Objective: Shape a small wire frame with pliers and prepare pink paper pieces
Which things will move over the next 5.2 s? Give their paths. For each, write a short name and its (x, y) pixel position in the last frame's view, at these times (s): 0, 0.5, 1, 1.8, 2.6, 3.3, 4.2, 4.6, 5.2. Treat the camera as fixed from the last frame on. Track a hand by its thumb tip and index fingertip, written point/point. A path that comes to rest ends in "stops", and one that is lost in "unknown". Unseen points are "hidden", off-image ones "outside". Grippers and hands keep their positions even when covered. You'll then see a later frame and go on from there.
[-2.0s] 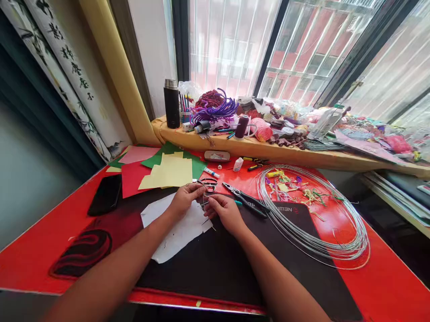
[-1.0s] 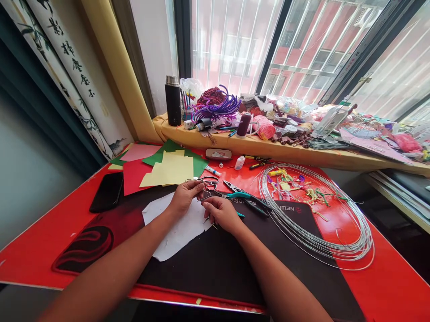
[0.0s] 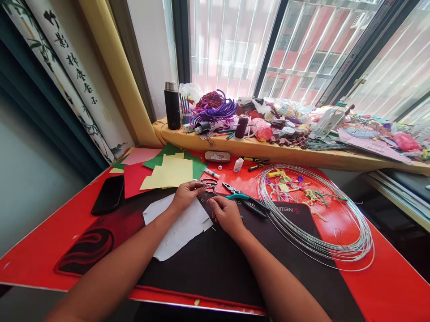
small bent wire frame: (208, 193) (212, 190) (214, 191) (209, 193) (210, 193) (211, 193) (212, 200) (216, 199) (212, 198)
left hand: (208, 188)/(206, 186) (208, 190)/(208, 186) (209, 193)/(210, 186) (202, 184)/(203, 185) (203, 185)/(202, 185) (202, 184)/(201, 183) (202, 182)/(205, 186) (207, 190)/(209, 184) (204, 189)/(203, 186)
right hand: (209, 201)/(207, 206) (219, 190)/(217, 190) (220, 189)/(219, 189) (223, 187)/(220, 187) (221, 189)/(220, 189) (224, 187)/(220, 189) (222, 188)/(220, 192) (229, 186)/(226, 189) (227, 186)/(221, 188)

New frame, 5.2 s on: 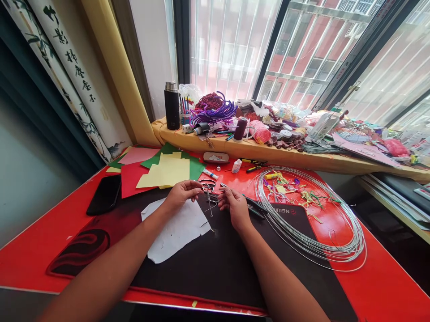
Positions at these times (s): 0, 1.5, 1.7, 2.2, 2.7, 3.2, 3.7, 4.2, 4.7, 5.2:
small bent wire frame: (210, 199) (208, 200) (206, 201) (203, 196) (189, 188) (187, 186) (192, 192) (190, 194) (186, 183) (192, 186)
teal-handled pliers: hidden (234, 196) (234, 196) (234, 196) (218, 203) (220, 200) (201, 208) (195, 209) (209, 200) (209, 203)
left hand: (203, 190)/(202, 187) (208, 194)/(212, 192) (208, 193)/(211, 192) (202, 186)/(203, 188) (196, 181)/(196, 184) (196, 181)/(194, 185) (199, 185)/(201, 190) (197, 183)/(201, 186) (192, 178)/(198, 182) (198, 183)/(201, 190)
right hand: (225, 187)/(219, 189) (211, 197)/(209, 203) (209, 200)/(207, 206) (210, 199)/(207, 205) (214, 209)/(214, 195) (219, 204)/(219, 197) (205, 194)/(199, 201) (205, 199)/(196, 204) (215, 196)/(208, 199) (212, 198)/(208, 204)

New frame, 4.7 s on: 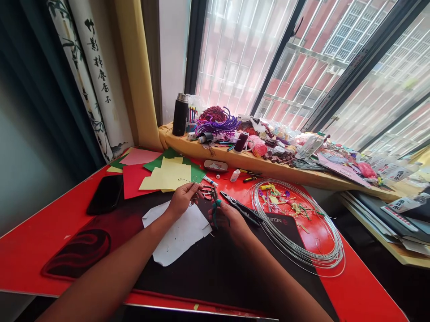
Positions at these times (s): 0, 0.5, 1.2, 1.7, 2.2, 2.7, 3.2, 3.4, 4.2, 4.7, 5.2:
small bent wire frame: (192, 188) (198, 192) (207, 196) (212, 203) (211, 198) (187, 181) (193, 189) (195, 190) (196, 195) (202, 202) (205, 206)
black-handled pliers: (239, 207) (239, 207) (239, 207) (239, 207) (239, 207) (239, 207) (239, 207) (244, 205) (242, 204) (228, 209) (231, 211)
left hand: (200, 183)/(203, 188) (204, 189)/(204, 196) (210, 197)/(209, 204) (214, 204)/(213, 210) (211, 198)/(209, 207) (194, 180)/(197, 184) (199, 183)/(202, 189) (201, 185)/(203, 191) (205, 187)/(203, 193) (209, 194)/(213, 200) (213, 197)/(217, 203)
right hand: (221, 201)/(212, 204) (219, 204)/(212, 209) (220, 203)/(214, 209) (222, 202)/(215, 208) (220, 202)/(214, 207) (209, 213)/(212, 201) (228, 206)/(230, 195) (237, 211)/(238, 201) (239, 208)/(235, 205) (231, 209)/(225, 210) (220, 217)/(213, 220)

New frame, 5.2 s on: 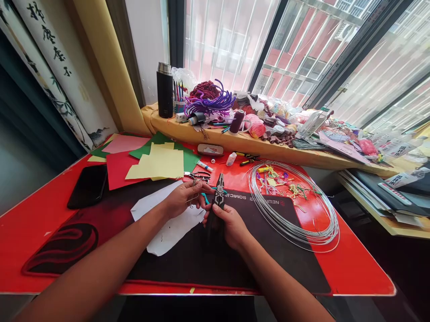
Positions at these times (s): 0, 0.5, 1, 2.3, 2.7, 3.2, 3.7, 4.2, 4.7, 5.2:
small bent wire frame: (198, 194) (197, 188) (193, 186) (185, 184) (195, 187) (203, 190) (208, 193) (202, 189) stops
black-handled pliers: (217, 205) (219, 199) (214, 205) (203, 202) (206, 202) (208, 204) (211, 202) (212, 204) (213, 207) (215, 206)
left hand: (205, 184)/(211, 190) (200, 178)/(205, 184) (199, 178)/(203, 182) (188, 169)/(200, 186) (197, 179)/(205, 194) (206, 186)/(208, 199) (212, 196)/(211, 206) (208, 189)/(206, 194) (206, 184)/(205, 196) (206, 187)/(206, 187)
right hand: (213, 204)/(206, 208) (210, 199)/(203, 198) (199, 217)/(195, 213) (213, 209)/(210, 209) (214, 211)/(213, 211) (215, 212)/(215, 215) (215, 213)/(216, 220) (213, 213)/(216, 221) (209, 213)/(210, 222) (209, 213)/(211, 222)

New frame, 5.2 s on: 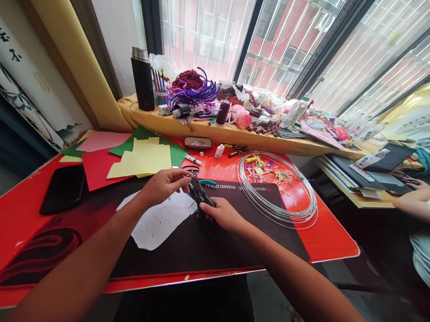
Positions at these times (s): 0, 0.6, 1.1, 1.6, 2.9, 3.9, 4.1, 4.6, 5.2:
small bent wire frame: (188, 181) (192, 183) (191, 182) (191, 181) (172, 172) (175, 176) (176, 176) (175, 175) (172, 174)
teal-handled pliers: (204, 183) (204, 183) (204, 183) (204, 183) (204, 183) (204, 183) (204, 183) (204, 183) (193, 185)
black-handled pliers: (200, 195) (200, 204) (201, 209) (201, 211) (222, 186) (225, 189) (222, 187) (223, 188) (228, 186)
left hand: (193, 179)/(194, 179) (195, 180)/(197, 182) (194, 180)/(194, 183) (194, 181)/(194, 183) (179, 162)/(182, 163) (184, 166)/(187, 168) stops
right hand: (199, 204)/(201, 213) (200, 205)/(199, 214) (198, 205)/(193, 219) (194, 213)/(194, 221) (215, 193)/(213, 197) (220, 186)/(224, 192) (219, 185)/(223, 192) (221, 181)/(222, 176) (196, 196)/(195, 182)

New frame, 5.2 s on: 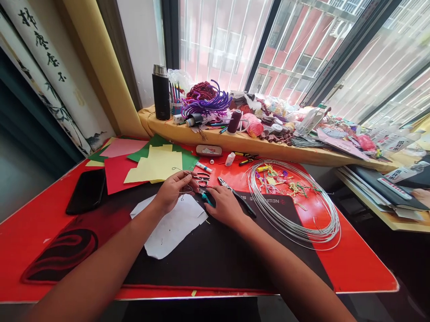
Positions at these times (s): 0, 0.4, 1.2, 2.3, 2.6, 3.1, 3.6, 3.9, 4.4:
small bent wire frame: (183, 182) (185, 183) (179, 176) (190, 182) (191, 183) (195, 181) stops
teal-handled pliers: (205, 197) (210, 187) (223, 184) (229, 187) (228, 187) (228, 188) (227, 189) (225, 189) (223, 192)
left hand: (195, 174)/(196, 176) (194, 174)/(197, 174) (187, 170)/(189, 167) (196, 175)/(197, 173) (197, 176)/(198, 174) (197, 178)/(201, 177) (198, 176)/(200, 181) stops
right hand: (206, 205)/(205, 190) (211, 194)/(209, 187) (219, 185)/(211, 190) (214, 188)/(209, 195) (213, 189)/(209, 195) (210, 191)/(207, 191) (208, 192)/(206, 196) (205, 192)/(203, 195) (203, 195)/(196, 192)

